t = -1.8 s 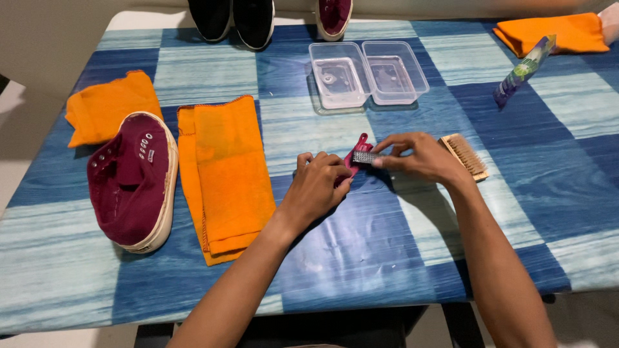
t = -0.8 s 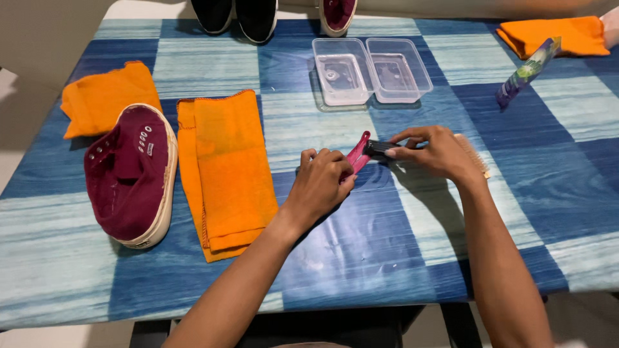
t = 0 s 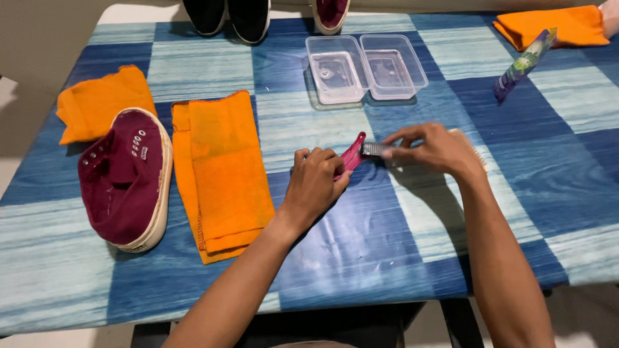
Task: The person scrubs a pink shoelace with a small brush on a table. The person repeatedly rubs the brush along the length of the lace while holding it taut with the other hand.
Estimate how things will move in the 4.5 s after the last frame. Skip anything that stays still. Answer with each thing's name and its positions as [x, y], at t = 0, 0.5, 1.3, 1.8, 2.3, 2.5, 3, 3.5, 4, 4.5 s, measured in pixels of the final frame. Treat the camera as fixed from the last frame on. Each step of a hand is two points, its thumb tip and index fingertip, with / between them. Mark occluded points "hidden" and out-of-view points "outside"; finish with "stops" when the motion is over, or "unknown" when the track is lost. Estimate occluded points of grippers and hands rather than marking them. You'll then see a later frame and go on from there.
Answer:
small black brush: [383, 150] [376, 155] [388, 144] [375, 158] [384, 149] [378, 154] [390, 147] [391, 136] [366, 149] [361, 153]
right hand: [388, 157]/[383, 143] [381, 163]/[375, 150] [391, 153]/[387, 138] [380, 169]/[374, 154] [386, 157]/[384, 143] [376, 165]/[371, 150] [390, 152]/[388, 139] [388, 140]/[383, 127] [365, 155]/[362, 144] [358, 158]/[354, 145]

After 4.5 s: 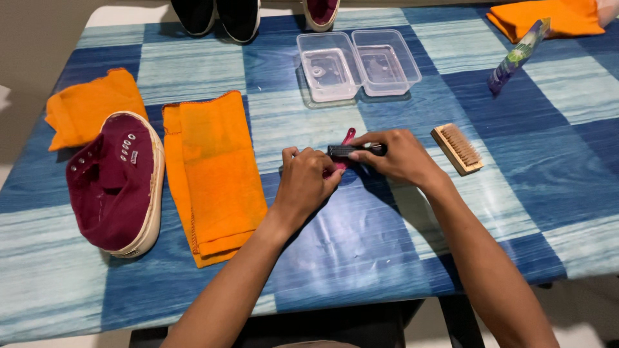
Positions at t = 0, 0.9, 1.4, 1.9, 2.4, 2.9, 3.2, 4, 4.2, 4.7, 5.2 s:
small black brush: [354, 151] [371, 138] [374, 135] [367, 136] [376, 126] [363, 139] [368, 132] [370, 129] [375, 126] [370, 138] [365, 148]
right hand: [351, 155]/[347, 143] [371, 142]/[369, 131] [373, 139]/[373, 127] [364, 142]/[362, 129] [376, 133]/[377, 118] [364, 144]/[364, 128] [371, 140]/[370, 125] [370, 134]/[371, 118] [373, 131]/[375, 117] [374, 145]/[371, 132] [372, 158]/[367, 141]

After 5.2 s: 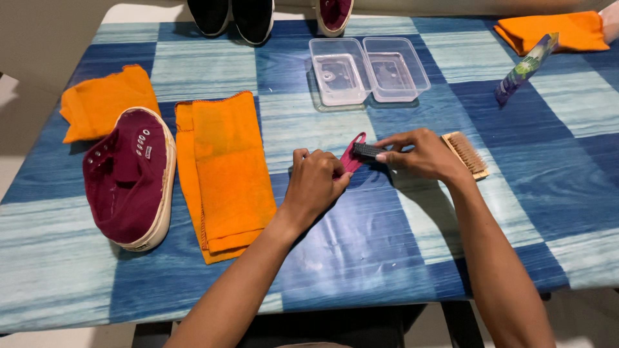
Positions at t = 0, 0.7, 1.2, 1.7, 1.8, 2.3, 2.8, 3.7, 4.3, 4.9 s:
small black brush: [373, 152] [381, 149] [375, 158] [382, 136] [376, 137] [366, 132] [368, 129] [376, 158] [370, 158] [368, 150]
left hand: [350, 174]/[343, 178] [350, 171]/[341, 176] [350, 172]/[342, 179] [350, 175]/[346, 167] [349, 176]/[348, 167] [348, 176]/[344, 168] [350, 179]/[352, 174] stops
right hand: [380, 162]/[376, 145] [386, 159]/[381, 144] [380, 166]/[374, 151] [383, 143]/[384, 129] [377, 145]/[378, 130] [352, 154]/[370, 151] [365, 157]/[371, 141] [386, 164]/[385, 156] [379, 163]/[376, 155] [374, 154]/[374, 143]

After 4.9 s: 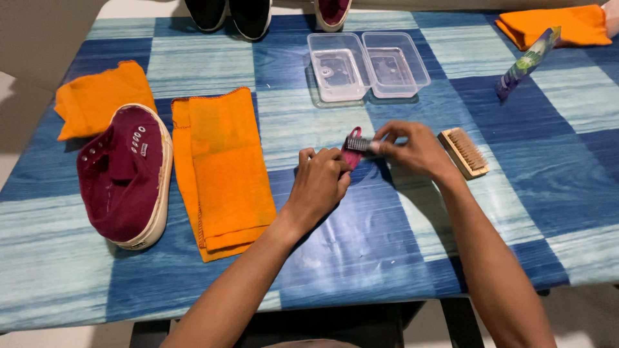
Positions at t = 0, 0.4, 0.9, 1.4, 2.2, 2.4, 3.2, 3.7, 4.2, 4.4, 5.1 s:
pink shoelace: [352, 155] [353, 151] [348, 156] [343, 163] [347, 156] [358, 148] [360, 170] [347, 173] [358, 187] stops
small black brush: [368, 146] [374, 134] [379, 122] [358, 143] [380, 118] [392, 122] [389, 136] [357, 141] [368, 150] [366, 135] [348, 129]
left hand: [348, 175]/[350, 173] [346, 175]/[349, 174] [347, 179]/[343, 162] [346, 190]/[333, 176] [330, 154]/[320, 134] [345, 173]/[335, 163] [329, 167]/[324, 163] [333, 162]/[331, 156] [321, 158]/[317, 146] [328, 165]/[328, 152] [344, 181]/[343, 173]
right hand: [373, 151]/[373, 139] [378, 140]/[379, 129] [363, 146]/[379, 125] [360, 167]/[376, 167] [372, 146]/[378, 149] [393, 145]/[403, 143] [398, 152]/[402, 156] [367, 157]/[364, 144] [367, 182]/[369, 185] [361, 163]/[370, 165] [349, 148]/[348, 145]

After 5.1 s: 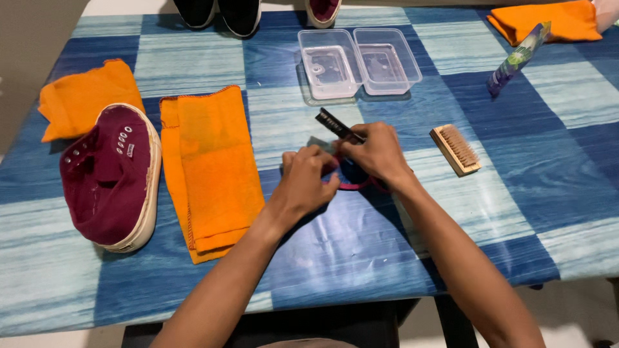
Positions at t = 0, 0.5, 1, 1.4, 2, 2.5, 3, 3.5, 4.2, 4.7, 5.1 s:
pink shoelace: [354, 184] [350, 185] [360, 183] [359, 165] [362, 121] [367, 119] [365, 117] [367, 117] [367, 129] [372, 123] [370, 120]
small black brush: [339, 127] [348, 125] [374, 128] [373, 118] [357, 123] [348, 141] [354, 134] [360, 133] [376, 118] [357, 159] [356, 159]
left hand: [336, 178]/[336, 170] [317, 160]/[319, 149] [319, 159]/[342, 143] [327, 163]/[318, 164] [330, 171]/[329, 169] [322, 167]/[323, 165] [325, 166]/[327, 162] [342, 182]/[339, 170] [343, 180]/[338, 175] [339, 170]/[335, 179] [337, 171]/[331, 179]
right hand: [341, 145]/[340, 142] [341, 149]/[348, 140] [363, 156]/[377, 155] [370, 143]/[378, 141] [360, 140]/[362, 133] [354, 154]/[352, 143] [362, 149]/[362, 137] [353, 154]/[359, 143] [366, 143]/[379, 129] [362, 164]/[375, 169] [361, 164]/[370, 166]

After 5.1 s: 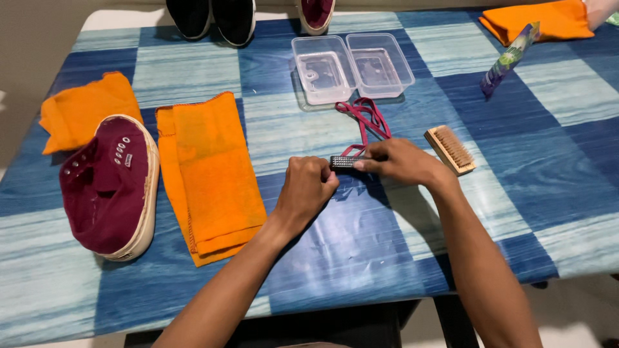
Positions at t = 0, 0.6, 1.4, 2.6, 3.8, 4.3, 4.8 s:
small black brush: [352, 162] [375, 139] [374, 133] [372, 142] [367, 145] [360, 155] [371, 133]
left hand: [334, 175]/[328, 182] [332, 178]/[333, 176] [332, 186]/[329, 184] [328, 197]/[321, 194] [350, 196]/[345, 172] [352, 195]/[336, 183] [352, 194]/[334, 185]
right hand: [357, 167]/[367, 169] [374, 147]/[384, 149] [377, 141]/[389, 136] [378, 148]/[385, 143] [375, 149]/[382, 145] [368, 162]/[374, 153] [377, 140]/[383, 133]

